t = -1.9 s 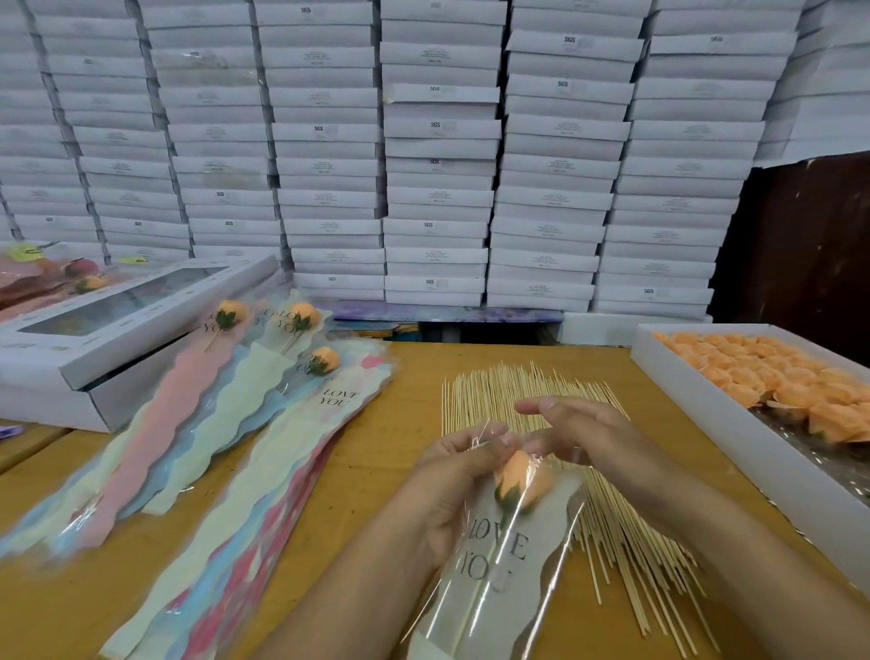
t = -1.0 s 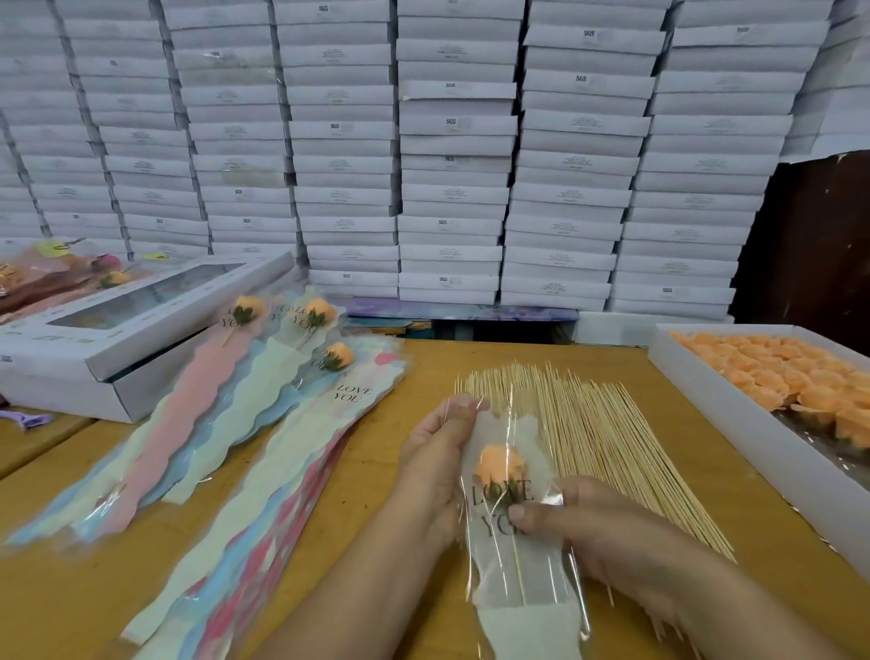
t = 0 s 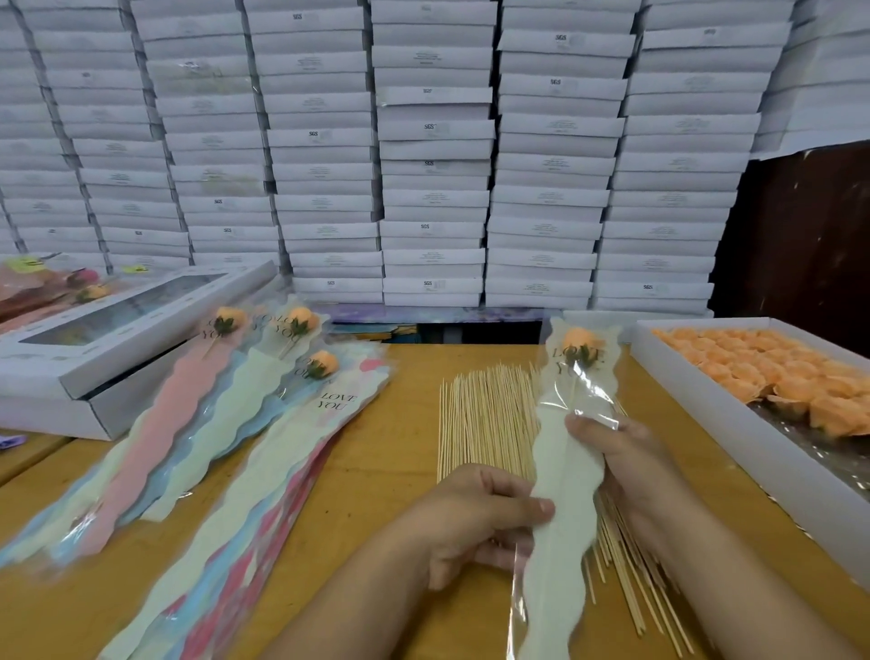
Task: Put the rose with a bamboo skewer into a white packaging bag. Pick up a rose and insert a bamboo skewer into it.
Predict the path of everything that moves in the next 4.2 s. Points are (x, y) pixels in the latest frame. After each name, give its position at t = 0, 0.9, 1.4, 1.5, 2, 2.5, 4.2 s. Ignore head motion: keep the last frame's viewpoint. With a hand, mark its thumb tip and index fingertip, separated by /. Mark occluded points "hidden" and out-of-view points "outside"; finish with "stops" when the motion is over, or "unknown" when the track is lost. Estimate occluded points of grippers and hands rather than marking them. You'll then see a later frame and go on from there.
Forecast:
white wavy packaging bag: (565, 479) (552, 443) (555, 432) (529, 413) (270, 327) (229, 393) (229, 393)
orange rose on a skewer: (580, 348) (560, 303) (579, 297) (547, 279) (284, 213) (269, 307) (270, 307)
left hand: (553, 509)/(556, 515) (551, 503)/(555, 498) (542, 514)/(540, 505) (518, 490)/(522, 483) (257, 405)/(251, 398) (202, 442)/(201, 442) unknown
right hand: (566, 419)/(557, 422) (535, 449)/(528, 447) (559, 413)/(542, 425) (577, 403)/(548, 417) (572, 416)/(548, 418) (571, 419)/(549, 419) unknown

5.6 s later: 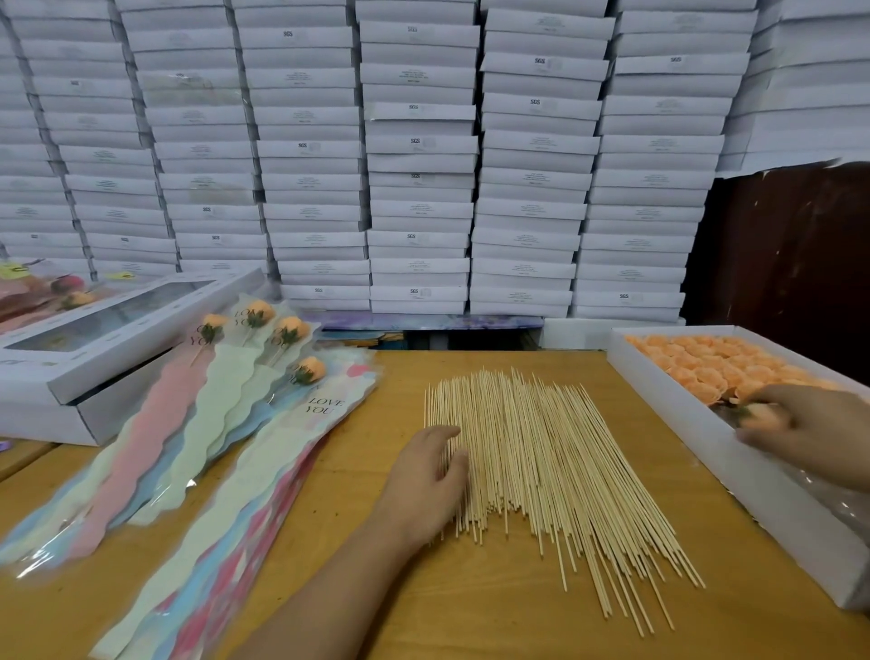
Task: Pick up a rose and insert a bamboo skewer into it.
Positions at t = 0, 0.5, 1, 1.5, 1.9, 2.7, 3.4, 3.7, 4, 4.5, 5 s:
orange rose head: hidden (513, 463) (484, 442) (454, 420) (438, 418) (384, 388) (410, 400) (397, 393) (346, 388) (335, 390) (336, 391)
bamboo skewer: hidden hidden hidden hidden hidden (542, 460) (562, 458) (547, 453) (513, 427) (508, 437) (509, 438)

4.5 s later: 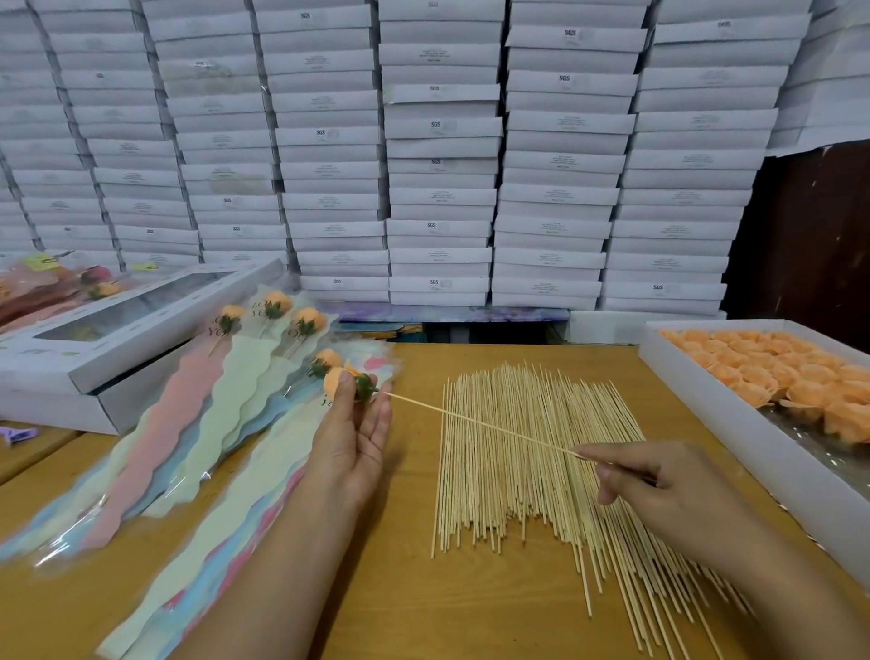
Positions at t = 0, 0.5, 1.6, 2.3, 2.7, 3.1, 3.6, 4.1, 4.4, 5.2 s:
orange rose head: (348, 385) (349, 386) (348, 389) (348, 389) (350, 389) (356, 389) (356, 391) (358, 391) (357, 391) (445, 291)
bamboo skewer: (530, 440) (531, 441) (530, 445) (530, 444) (531, 444) (533, 449) (535, 453) (536, 452) (535, 460) (548, 459)
left hand: (356, 375)/(369, 378) (357, 378)/(368, 378) (356, 380)/(366, 381) (355, 380)/(367, 381) (358, 380)/(368, 380) (364, 381)/(375, 383) (365, 384)/(376, 386) (369, 385)/(378, 388) (367, 384)/(378, 388) (375, 394)/(381, 398)
right hand: (594, 463)/(567, 449) (594, 464)/(568, 450) (591, 465)/(562, 448) (591, 464)/(564, 449) (591, 463)/(564, 449) (585, 469)/(556, 451) (579, 470)/(580, 482) (587, 463)/(587, 493) (577, 470)/(568, 490) (579, 532)/(558, 511)

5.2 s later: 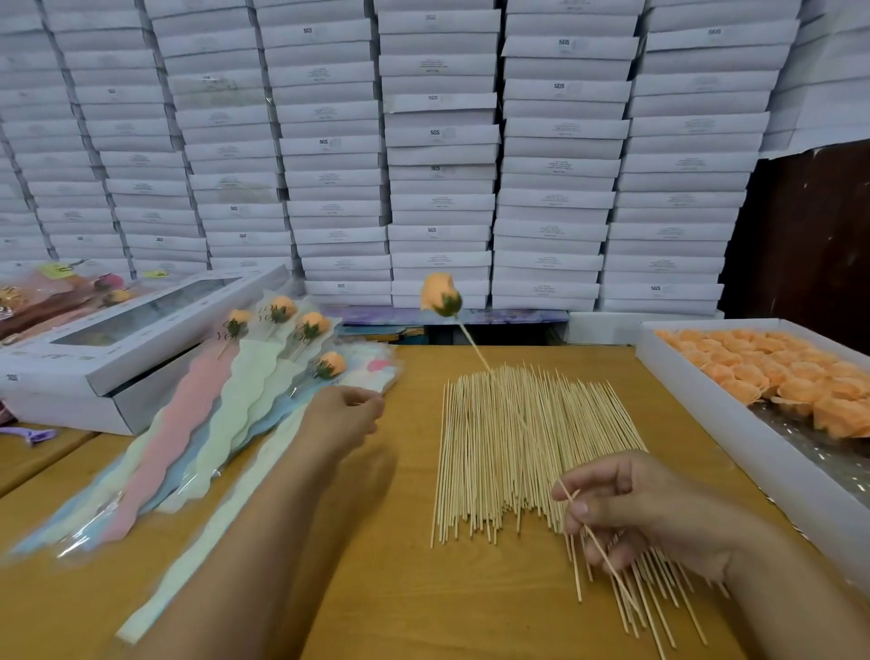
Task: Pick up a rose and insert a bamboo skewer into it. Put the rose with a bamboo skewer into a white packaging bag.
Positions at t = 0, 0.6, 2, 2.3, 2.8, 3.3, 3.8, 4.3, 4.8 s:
orange rose head: (440, 294) (486, 256) (511, 244) (532, 243) (637, 236) (556, 248) (529, 237) (524, 256) (534, 250)
bamboo skewer: (540, 453) (561, 424) (565, 414) (579, 412) (634, 388) (598, 402) (570, 398) (565, 411) (564, 402)
white wavy packaging bag: (256, 476) (304, 423) (403, 514) (527, 543) (580, 558) (532, 550) (530, 572) (533, 610) (508, 609)
left hand: (377, 393)/(382, 398) (309, 435)/(310, 449) (437, 424)/(435, 410) (530, 503)/(545, 492) unknown
right hand: (568, 521)/(549, 502) (577, 490)/(557, 469) (573, 480)/(552, 457) (582, 474)/(559, 446) (622, 425)/(612, 404) (597, 450)/(578, 429) (571, 467)/(553, 445) (567, 468)/(550, 449) (568, 467)/(549, 451)

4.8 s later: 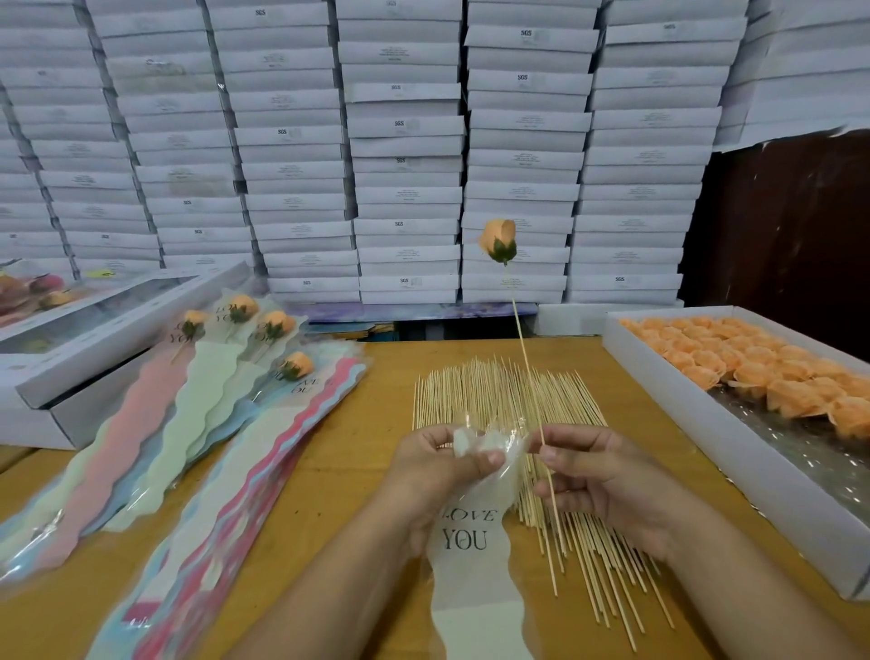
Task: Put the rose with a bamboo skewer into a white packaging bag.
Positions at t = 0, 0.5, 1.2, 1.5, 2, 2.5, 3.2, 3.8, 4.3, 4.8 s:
orange rose head: (499, 241) (642, 107) (569, 197) (559, 218) (534, 244) (572, 267) (534, 362) (535, 409) (511, 431) (503, 457)
bamboo skewer: (533, 395) (597, 269) (541, 351) (531, 361) (517, 401) (537, 422) (518, 511) (507, 551) (504, 563) (499, 579)
left hand: (510, 463)/(490, 443) (521, 477)/(500, 451) (505, 452)/(506, 451) (512, 466)/(508, 454) (514, 467)/(511, 451) (526, 484)/(520, 470) (525, 476)/(523, 464) (525, 482)/(522, 471) (519, 466)/(519, 455) (499, 435)/(500, 436)
right hand: (538, 460)/(519, 445) (566, 340)/(562, 324) (520, 406)/(515, 390) (508, 410)/(504, 401) (505, 412)/(501, 414) (546, 350)/(537, 354) (522, 403)/(515, 411) (532, 387)/(521, 378) (510, 416)/(504, 409) (499, 403)/(481, 421)

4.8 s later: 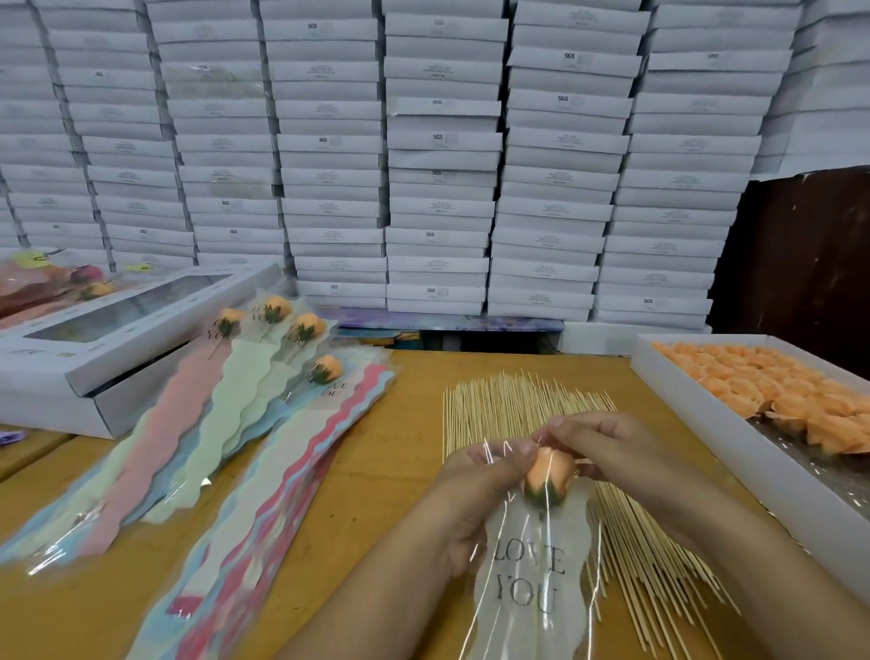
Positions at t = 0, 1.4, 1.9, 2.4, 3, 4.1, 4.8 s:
orange rose head: (548, 475) (579, 388) (545, 386) (581, 355) (594, 330) (503, 221) (252, 303)
bamboo skewer: (544, 599) (578, 462) (557, 463) (581, 433) (581, 404) hidden hidden
white wavy packaging bag: (530, 626) (570, 535) (558, 529) (569, 491) (562, 470) (468, 344) (217, 395)
left hand: (544, 452)/(541, 453) (568, 510)/(575, 513) (570, 506)/(568, 494) (593, 529)/(589, 530) (590, 528)/(586, 520) (472, 432)/(466, 431) (228, 442)/(182, 403)
right hand: (545, 420)/(526, 437) (562, 415)/(557, 413) (549, 425)/(537, 431) (578, 430)/(573, 428) (567, 440)/(557, 434) (616, 422)/(588, 428) (600, 428)/(581, 429)

